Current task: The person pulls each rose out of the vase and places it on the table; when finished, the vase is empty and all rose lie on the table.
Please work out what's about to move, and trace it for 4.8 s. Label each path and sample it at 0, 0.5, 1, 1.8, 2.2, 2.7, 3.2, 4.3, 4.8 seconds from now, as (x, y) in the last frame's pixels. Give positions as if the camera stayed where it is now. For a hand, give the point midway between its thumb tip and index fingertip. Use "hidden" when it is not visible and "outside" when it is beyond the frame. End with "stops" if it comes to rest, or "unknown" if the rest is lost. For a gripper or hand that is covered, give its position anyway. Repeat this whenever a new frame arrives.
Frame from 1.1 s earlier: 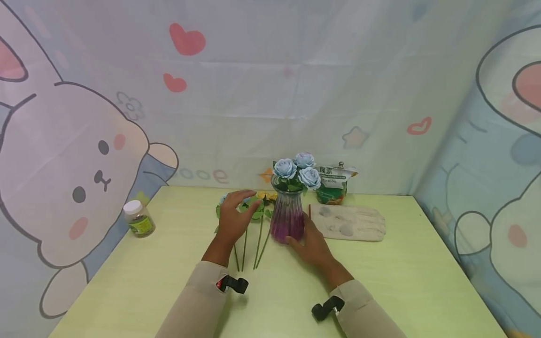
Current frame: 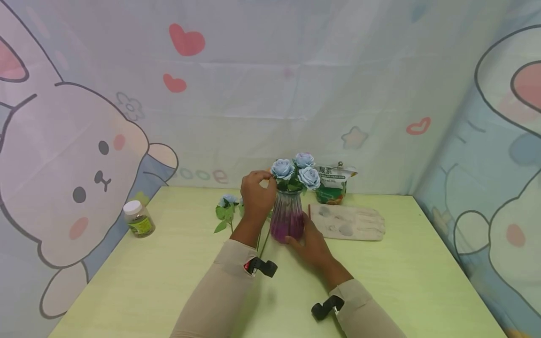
light blue rose: (283, 174) (266, 167) (265, 166) (247, 163) (243, 159) (240, 160) (239, 161) (219, 173) (210, 179)
left hand: (272, 177) (257, 165) (260, 166) (260, 171) (256, 169) (252, 164) (253, 164) (233, 170) (220, 176)

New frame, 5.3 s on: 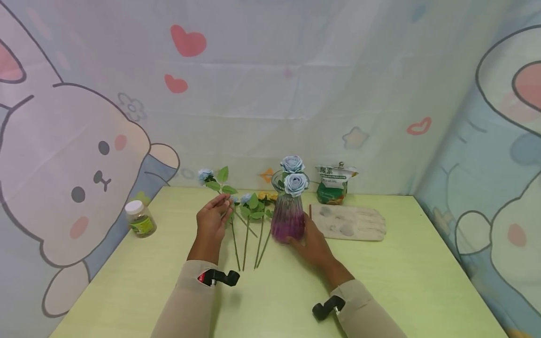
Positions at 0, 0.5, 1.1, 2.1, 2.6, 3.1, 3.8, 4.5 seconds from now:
light blue rose: (226, 197) (216, 215) (215, 222) (214, 223) (214, 221) (222, 222) (227, 223) (228, 235)
left hand: (228, 196) (220, 214) (220, 222) (215, 221) (216, 223) (224, 223) (230, 222) (256, 199)

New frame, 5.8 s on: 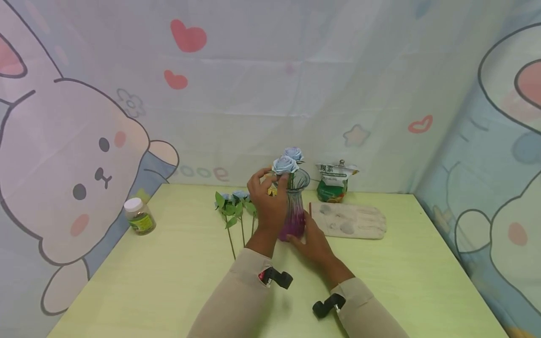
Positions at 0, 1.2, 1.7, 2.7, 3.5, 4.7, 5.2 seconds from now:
light blue rose: (285, 170) (298, 172) (268, 172) (261, 167) (235, 166) (202, 160) (212, 185)
left hand: (283, 178) (294, 179) (274, 168) (273, 175) (255, 167) (219, 158) (225, 183)

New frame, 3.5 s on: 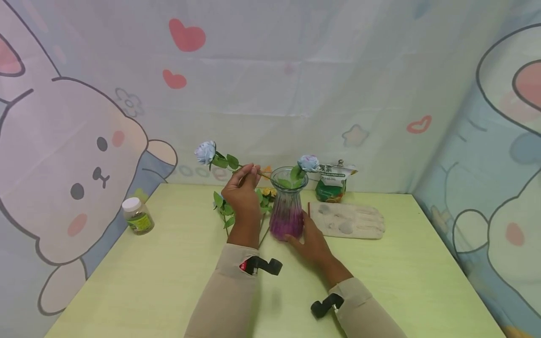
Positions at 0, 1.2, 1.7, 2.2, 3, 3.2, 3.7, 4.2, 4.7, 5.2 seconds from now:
light blue rose: (234, 166) (202, 159) (212, 184) (211, 208) (212, 219) (213, 220) (216, 221) stops
left hand: (254, 166) (218, 158) (223, 183) (215, 209) (217, 218) (218, 219) (220, 219) (221, 218) (237, 200) (270, 191)

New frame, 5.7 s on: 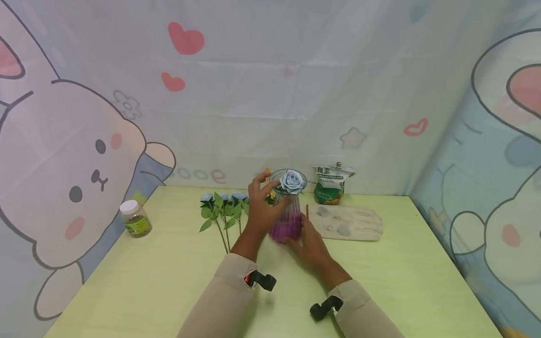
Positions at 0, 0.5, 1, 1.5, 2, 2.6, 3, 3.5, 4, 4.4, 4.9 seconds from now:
light blue rose: (291, 183) (289, 183) (270, 176) (268, 174) (277, 171) (269, 166) (251, 165) (233, 167) (211, 174) (204, 189) (193, 215)
left hand: (285, 189) (286, 187) (271, 172) (271, 168) (278, 176) (277, 175) (264, 169) (243, 165) (219, 168) (213, 185) (201, 207)

